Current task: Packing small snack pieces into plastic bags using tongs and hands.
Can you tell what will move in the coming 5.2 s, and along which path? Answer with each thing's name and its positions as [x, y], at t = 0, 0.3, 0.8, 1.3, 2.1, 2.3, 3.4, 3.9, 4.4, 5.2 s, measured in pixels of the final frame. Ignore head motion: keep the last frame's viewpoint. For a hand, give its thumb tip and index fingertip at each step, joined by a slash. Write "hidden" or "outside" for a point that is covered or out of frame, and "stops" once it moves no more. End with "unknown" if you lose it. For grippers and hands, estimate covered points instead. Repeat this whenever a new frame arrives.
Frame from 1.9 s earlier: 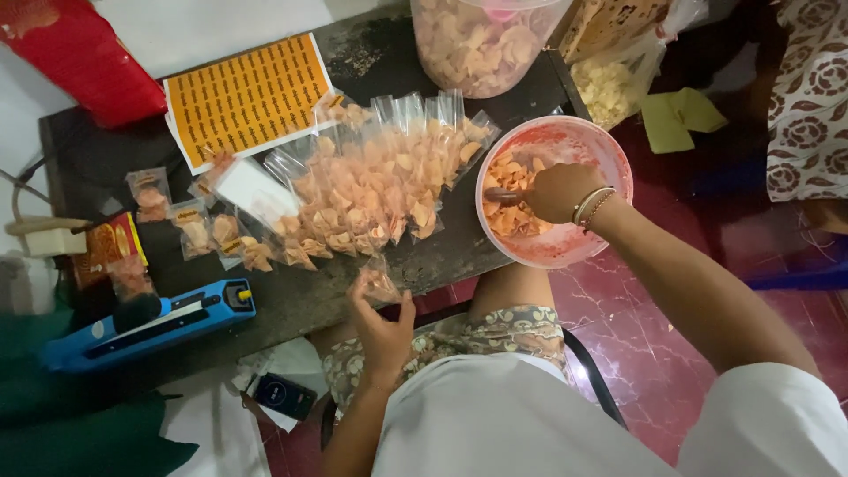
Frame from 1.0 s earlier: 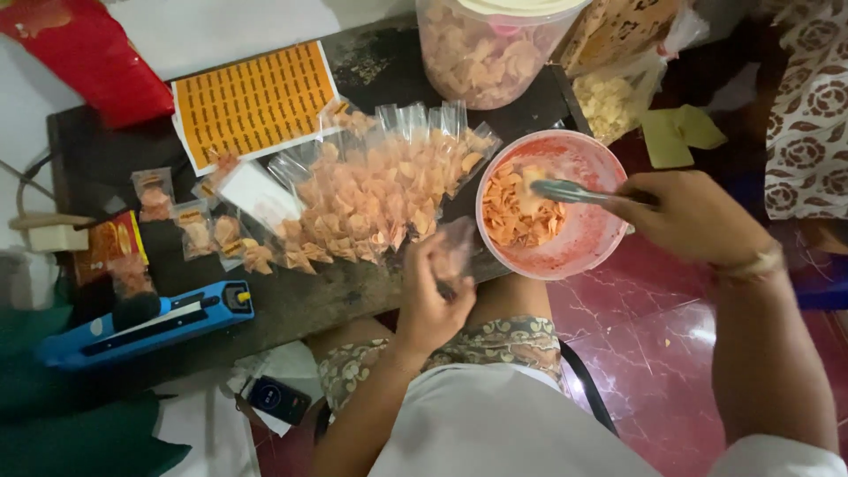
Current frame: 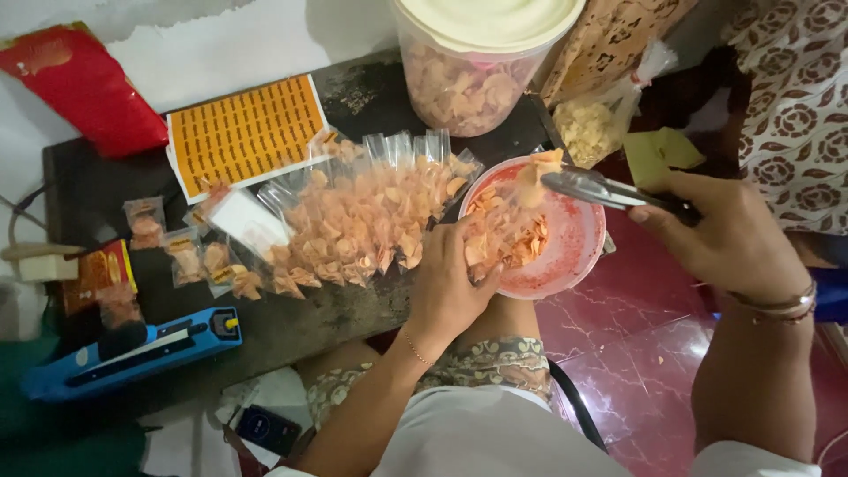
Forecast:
metal tongs: [612, 193] [612, 197] [630, 195] [645, 191] [638, 195] [619, 205] [608, 200] [598, 198] [598, 197] [638, 181]
clump of orange snack chips: [541, 170] [540, 177] [542, 191] [547, 197] [539, 216] [522, 230] [517, 223] hidden hidden hidden
left hand: [500, 266]/[475, 219] [507, 268]/[476, 216] [500, 261]/[481, 216] [500, 263]/[483, 223] [499, 259]/[490, 217] [501, 260]/[496, 217] [497, 247]/[494, 206] [484, 238]/[487, 203] [480, 236]/[489, 201] [464, 252]/[458, 222]
right hand: [635, 213]/[642, 202] [639, 220]/[642, 194] [665, 210]/[666, 186] [677, 206]/[670, 174] [664, 202]/[658, 182] [643, 211]/[636, 195] [642, 211]/[618, 172] [625, 208]/[605, 179] [616, 210]/[610, 186] [666, 194]/[658, 159]

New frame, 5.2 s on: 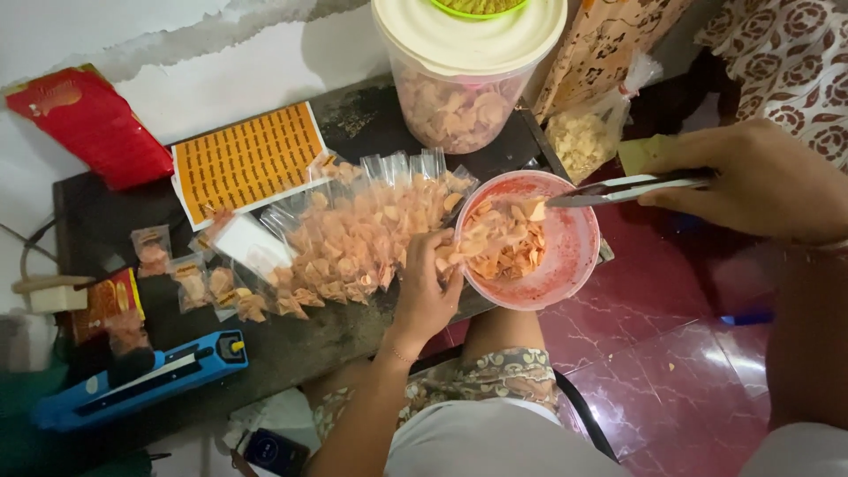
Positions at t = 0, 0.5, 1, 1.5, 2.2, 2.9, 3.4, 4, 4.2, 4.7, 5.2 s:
metal tongs: [623, 189] [582, 230] [576, 244] [573, 250] [564, 257] [554, 257] [535, 238] [511, 219] [506, 219] [512, 222] [521, 220]
small clear plastic snack bag: [480, 238] [438, 242] [387, 238] [348, 296] [350, 318] [316, 315] [321, 304] stops
left hand: [459, 265]/[452, 236] [450, 261]/[441, 222] [399, 233]/[412, 234] [375, 306]/[361, 285] [365, 319]/[344, 304] [342, 319]/[317, 306] [343, 319]/[283, 318] [309, 357]/[320, 362] [302, 358]/[291, 351] [282, 346]/[293, 352] [192, 241]/[177, 227]
right hand: [650, 201]/[640, 167] [585, 235]/[592, 223] [590, 256]/[594, 239] [591, 268]/[592, 244] [586, 272]/[582, 253] [571, 270]/[569, 250] [536, 251]/[561, 240] [518, 233]/[530, 218] [522, 222]/[526, 218] [539, 224]/[540, 225] [546, 209]/[553, 224]

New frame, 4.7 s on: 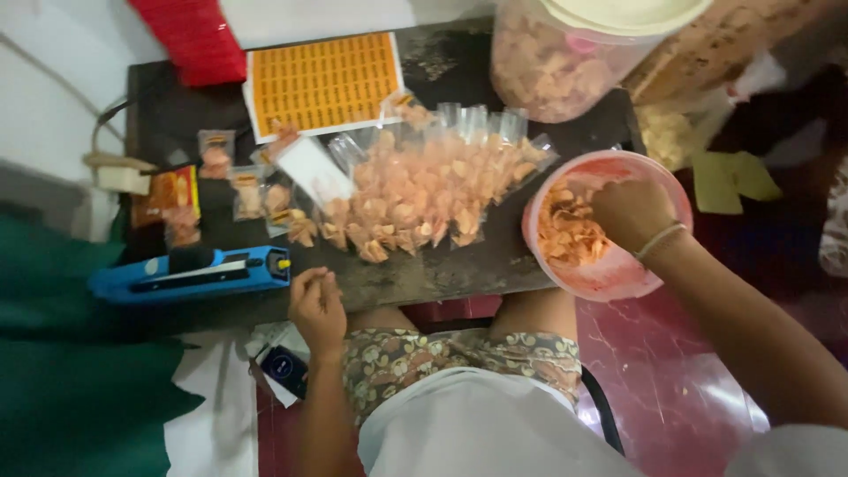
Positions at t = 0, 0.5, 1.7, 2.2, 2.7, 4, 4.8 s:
metal tongs: [583, 208] [594, 207] [592, 215] [597, 219] [620, 221] [659, 236] [649, 238]
small clear plastic snack bag: hidden hidden hidden [238, 106] [415, 244] [526, 277] [524, 277]
left hand: [329, 276]/[337, 284] [262, 153]/[251, 135] [294, 168]/[276, 163] [252, 98]/[254, 91] [437, 249]/[427, 233] [555, 279]/[510, 260] [533, 246]/[533, 243]
right hand: [612, 216]/[612, 217] [624, 202]/[627, 219] [628, 206]/[630, 228] [626, 217]/[626, 229] [632, 230]/[640, 217] [669, 255]/[673, 231] [657, 262]/[663, 234]

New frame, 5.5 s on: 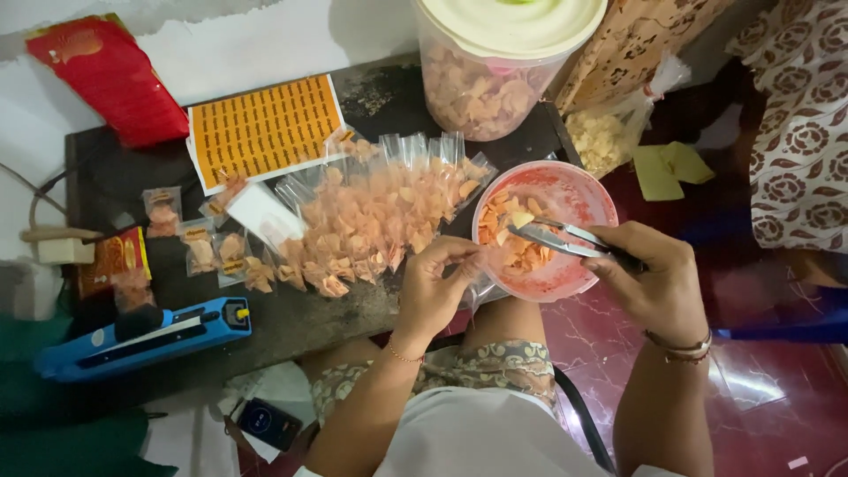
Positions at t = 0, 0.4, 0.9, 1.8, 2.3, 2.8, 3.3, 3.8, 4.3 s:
metal tongs: [572, 240] [575, 236] [573, 251] [574, 244] [605, 214] [625, 180] [618, 170] [629, 153] [659, 132]
small clear plastic snack bag: [484, 278] [482, 279] [472, 280] [481, 262] [515, 229] [540, 208] [550, 190] stops
clump of pale orange snack chips: [521, 219] [518, 218] [512, 241] [507, 249] [540, 226] [565, 188] [565, 182] stops
left hand: [483, 259]/[486, 253] [479, 252]/[483, 251] [467, 247]/[474, 243] [476, 245]/[488, 236] [514, 211]/[520, 208] [557, 236]/[551, 181] [554, 198]/[590, 168] [570, 210]/[572, 167] [568, 204]/[563, 170]
right hand: [587, 269]/[587, 229] [584, 262]/[591, 224] [588, 278]/[595, 240] [601, 261]/[597, 228] [636, 230]/[619, 192] [654, 183]/[641, 159] [659, 176]/[638, 153] [648, 157]/[647, 140] [684, 134]/[680, 116]

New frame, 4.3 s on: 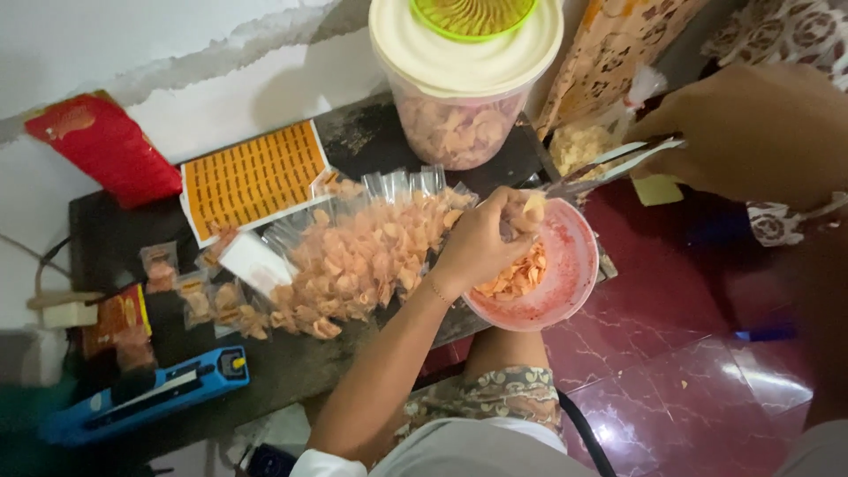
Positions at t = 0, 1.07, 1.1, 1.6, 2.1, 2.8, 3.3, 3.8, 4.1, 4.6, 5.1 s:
metal tongs: [610, 164] [622, 164] [627, 165] [597, 182] [556, 192] [582, 138] [527, 251] [499, 241] [497, 248] [495, 243] [545, 237]
small clear plastic snack bag: [519, 219] [515, 230] [513, 231] [509, 227] [520, 228] [479, 229] [347, 368] [319, 371] [322, 367] [353, 357] [418, 295]
left hand: [535, 237]/[528, 204] [535, 250]/[521, 219] [534, 250]/[520, 221] [530, 245]/[518, 220] [543, 244]/[529, 203] [503, 239]/[485, 193] [363, 365]/[351, 344] [347, 371]/[333, 350] [352, 365]/[337, 346] [374, 357]/[355, 327] [448, 304]/[424, 276]
right hand: [631, 166]/[629, 146] [666, 168]/[653, 137] [669, 171]/[656, 138] [648, 179]/[629, 159] [586, 182]/[605, 189] [606, 151]/[623, 117] [556, 247]/[551, 253] [517, 245]/[516, 226] [508, 250]/[512, 227] [527, 243]/[512, 236] [556, 236]/[564, 232]

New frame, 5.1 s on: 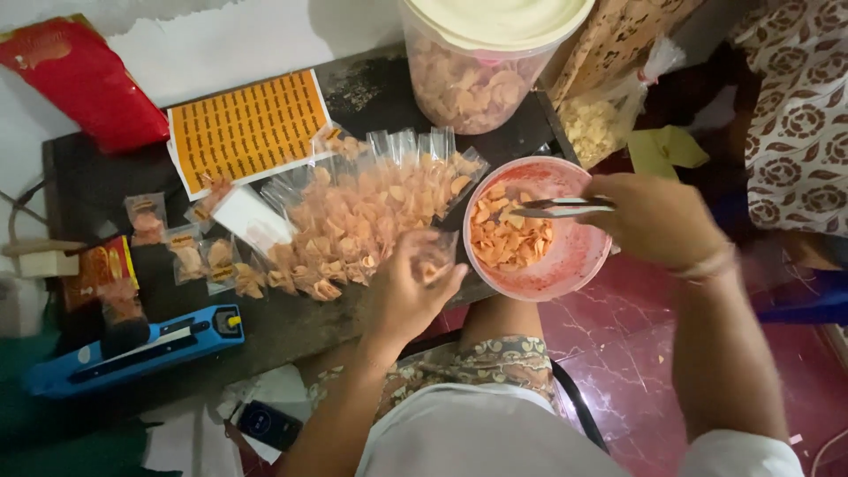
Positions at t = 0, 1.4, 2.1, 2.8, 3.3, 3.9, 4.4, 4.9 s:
metal tongs: [563, 207] [640, 178] [633, 180] [602, 168] [582, 165] [566, 174] [623, 136] [568, 232]
small clear plastic snack bag: [433, 258] [506, 215] [512, 226] [512, 219] [516, 210] [513, 220] [484, 210] [399, 301]
clump of orange snack chips: hidden [550, 199] [550, 214] [526, 215] hidden hidden hidden hidden
left hand: [465, 269]/[439, 240] [526, 233]/[493, 197] [531, 249]/[497, 202] [545, 240]/[510, 202] [546, 229]/[516, 193] [533, 227]/[513, 197] [511, 237]/[487, 204] [429, 306]/[408, 307]
right hand: [576, 206]/[582, 202] [669, 194]/[659, 163] [674, 180]/[661, 151] [649, 166]/[629, 130] [622, 141]/[640, 157] [605, 156]/[628, 164] [651, 132]/[644, 115] [577, 240]/[597, 231]

